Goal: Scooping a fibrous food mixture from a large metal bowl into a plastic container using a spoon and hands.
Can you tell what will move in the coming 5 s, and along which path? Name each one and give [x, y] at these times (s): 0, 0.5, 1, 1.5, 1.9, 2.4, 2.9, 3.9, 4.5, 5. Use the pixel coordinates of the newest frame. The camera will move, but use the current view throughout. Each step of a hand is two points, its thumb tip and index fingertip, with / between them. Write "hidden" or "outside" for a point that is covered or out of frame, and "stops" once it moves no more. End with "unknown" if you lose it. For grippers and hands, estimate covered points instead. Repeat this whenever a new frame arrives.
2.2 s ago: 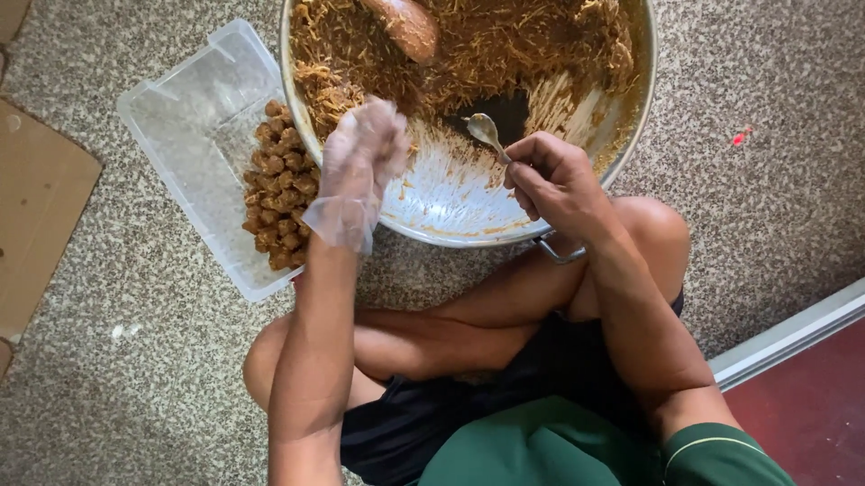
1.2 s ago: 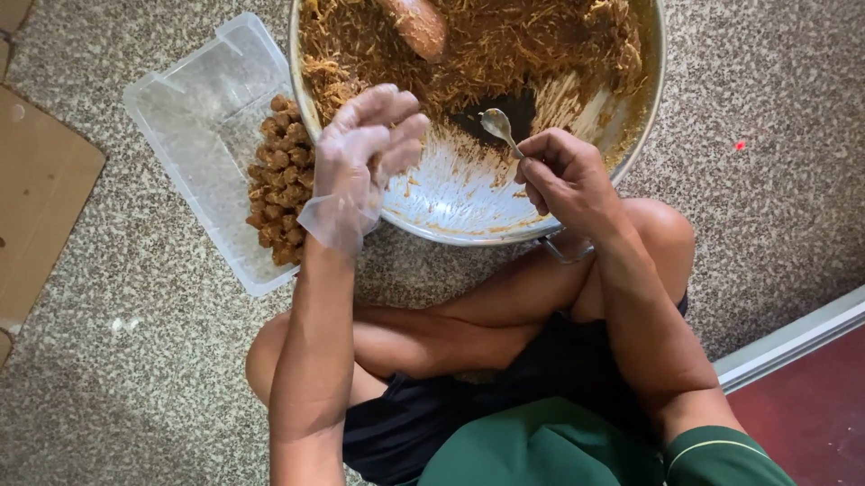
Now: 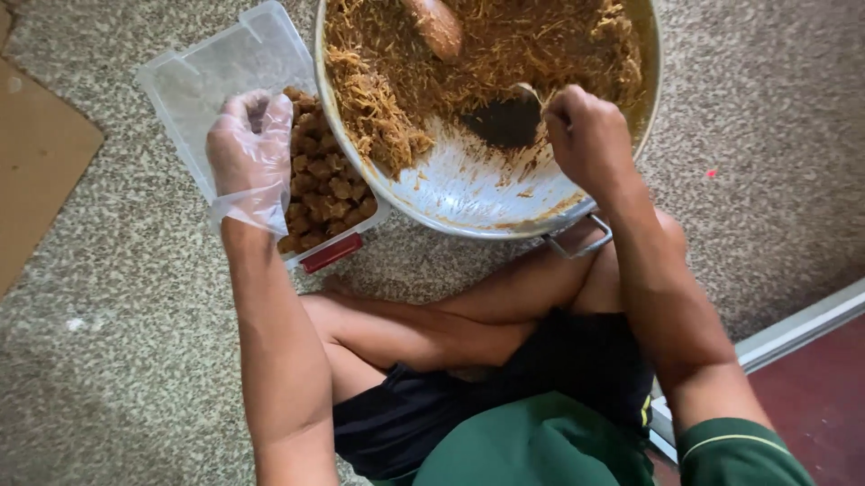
small metal spoon: [534, 99] [517, 120] [503, 136] [494, 154] [534, 132] [542, 126] [543, 126] [546, 126] [524, 149] [522, 141]
portion of brown fibrous mixture: hidden hidden [484, 132] [468, 134] [454, 141] [437, 150] hidden hidden [447, 147] hidden
left hand: [285, 105]/[272, 95] [290, 109]/[275, 95] [303, 91]/[288, 76] [511, 146]/[482, 101] [469, 113]/[479, 124] [445, 100]/[462, 123] [435, 95]/[450, 152] [455, 110]/[466, 121] [449, 115]/[456, 95] [460, 130]/[461, 88]
right hand: [554, 119]/[557, 118] [547, 100]/[543, 95] [534, 139]/[522, 151] [517, 174]/[509, 169] [552, 154]/[544, 154] [561, 147]/[550, 141] [562, 146]/[553, 138] [564, 147]/[556, 140] [544, 171]/[540, 166] [548, 164]/[535, 161]

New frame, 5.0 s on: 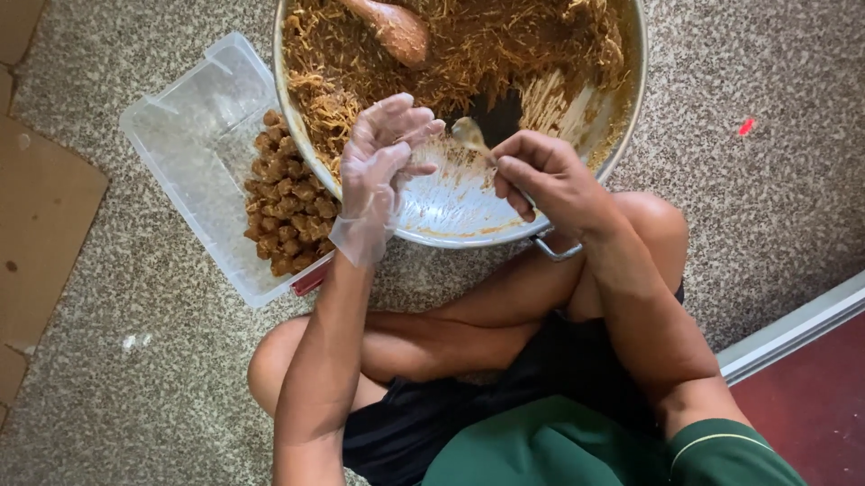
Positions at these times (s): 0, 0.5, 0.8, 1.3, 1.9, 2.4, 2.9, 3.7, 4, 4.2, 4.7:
small metal spoon: [477, 142] [459, 164] [498, 120] [494, 128] [498, 107] [471, 79] [468, 103] [453, 139] [445, 159] [449, 174] [481, 140]
left hand: [407, 141]/[402, 98] [423, 151]/[426, 110] [409, 127]/[407, 107] [223, 117]/[238, 109] [253, 158]/[249, 146] [254, 159]/[244, 143] [264, 157]/[253, 140] [246, 115]/[271, 104] [458, 157]/[410, 82] [445, 133]/[434, 97] [316, 103]/[352, 162]
right hand: [507, 163]/[493, 161] [491, 181]/[479, 182] [523, 146]/[513, 141] [511, 153]/[512, 151] [521, 126]/[527, 129] [498, 79]/[498, 81] [498, 99]/[488, 103] [478, 148]/[475, 150] [464, 186]/[466, 187] [463, 195]/[455, 188] [498, 176]/[495, 165]

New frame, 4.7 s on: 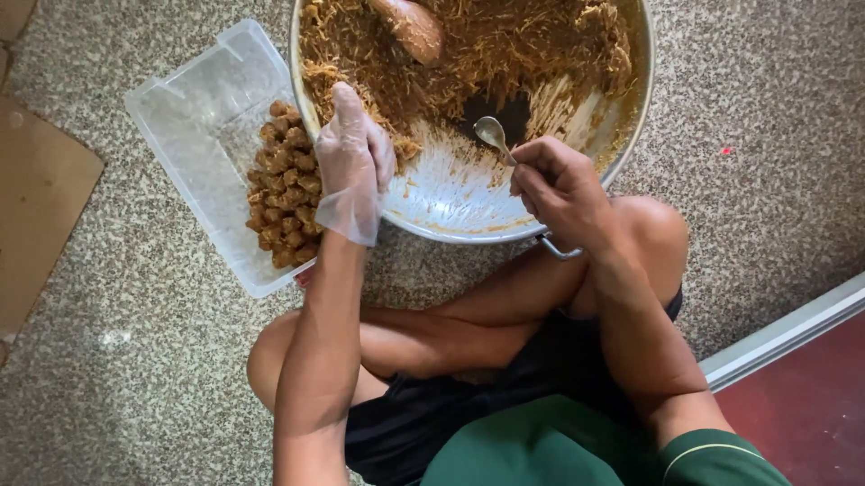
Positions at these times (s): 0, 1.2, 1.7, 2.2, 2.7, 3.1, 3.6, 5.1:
small metal spoon: [497, 139] [507, 138] [512, 134] [517, 122] [511, 80] hidden hidden [479, 142]
left hand: [340, 93]/[371, 155] [423, 134]/[425, 113] [311, 102]/[348, 137] [262, 118]/[259, 116] [254, 127]/[239, 119] [268, 126]/[250, 114] [282, 129]/[259, 109] [404, 117]/[415, 113]
right hand: [513, 175]/[510, 164] [529, 164]/[518, 151] [531, 161]/[522, 149] [533, 147]/[532, 138] [538, 93]/[535, 87] [529, 103]/[520, 102] [543, 95]/[537, 83] [502, 169]/[492, 157]

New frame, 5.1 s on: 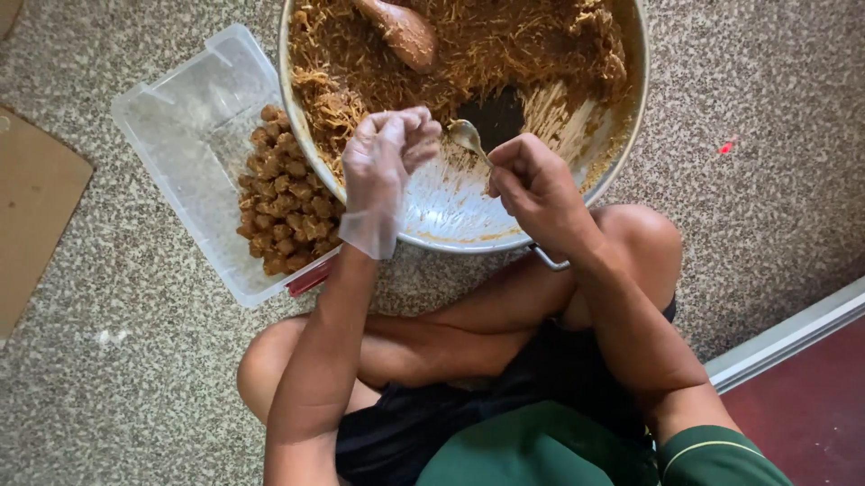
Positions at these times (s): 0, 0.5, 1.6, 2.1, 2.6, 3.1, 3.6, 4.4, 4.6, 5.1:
small metal spoon: [474, 144] [483, 142] [492, 134] [468, 97] [442, 97] [448, 135] [435, 174] [484, 142] stops
portion of brown fibrous mixture: hidden hidden hidden hidden hidden [431, 130] [414, 146] hidden hidden hidden
left hand: [400, 118]/[411, 115] [383, 117]/[370, 120] [266, 138]/[259, 134] [213, 124]/[219, 129] [225, 119]/[226, 123] [252, 117]/[250, 113] [438, 145]/[411, 104] [378, 132]/[385, 114] [319, 115]/[375, 174] [389, 130]/[391, 136]
right hand: [498, 172]/[488, 159] [508, 167]/[498, 156] [513, 163]/[503, 149] [492, 106]/[495, 109] [474, 96]/[462, 100] [478, 154]/[471, 152] [454, 193]/[446, 183] [510, 167]/[500, 155] stops

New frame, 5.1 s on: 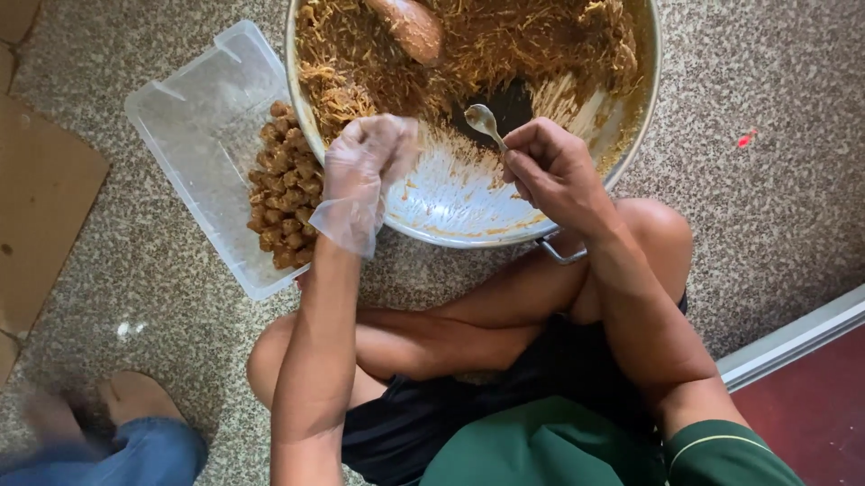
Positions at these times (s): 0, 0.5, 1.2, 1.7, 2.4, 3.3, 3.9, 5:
small metal spoon: [491, 128] [494, 129] [494, 126] [500, 123] [475, 77] [449, 143] [455, 150] [467, 149]
portion of brown fibrous mixture: hidden [385, 177] [395, 147] hidden hidden hidden hidden hidden
portion of brown fibrous mixture: hidden hidden hidden hidden hidden [431, 140] [414, 133] [444, 136]
left hand: [390, 120]/[393, 127] [385, 121]/[410, 160] [416, 154]/[405, 124] [314, 128]/[327, 113] [254, 126]/[238, 111] [279, 121]/[275, 110] [405, 129]/[414, 106] [429, 138]/[438, 119]
right hand: [514, 154]/[503, 145] [517, 155]/[506, 146] [516, 153]/[507, 143] [522, 149]/[513, 140] [499, 86]/[504, 89] [478, 154]/[470, 153] [487, 176]/[471, 172] [489, 162]/[490, 166]

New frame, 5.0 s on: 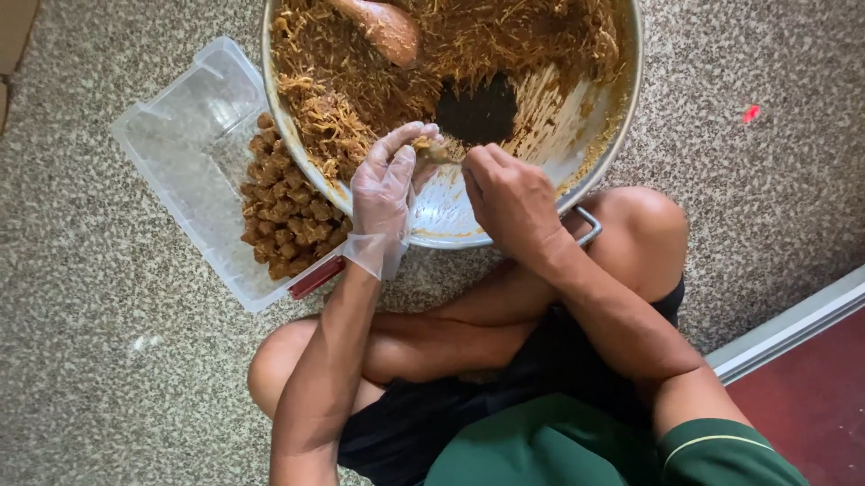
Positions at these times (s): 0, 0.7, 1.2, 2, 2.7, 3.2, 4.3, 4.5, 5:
small metal spoon: [446, 155] [493, 128] [487, 131] [488, 132] [482, 136] [476, 99] hidden hidden hidden
left hand: [407, 147]/[414, 128] [375, 134]/[406, 175] [365, 132]/[398, 160] [333, 129]/[379, 166] [232, 148]/[255, 173] [231, 170]/[236, 174] [250, 171]/[242, 165] [252, 169]/[243, 160] [260, 175]/[251, 167]
right hand: [469, 167]/[470, 170] [513, 148]/[514, 142] [511, 149]/[506, 144] [510, 148]/[507, 145] [504, 153]/[502, 147] [504, 120]/[504, 122] [484, 88]/[477, 83] [482, 95]/[467, 92] [486, 95]/[483, 93]

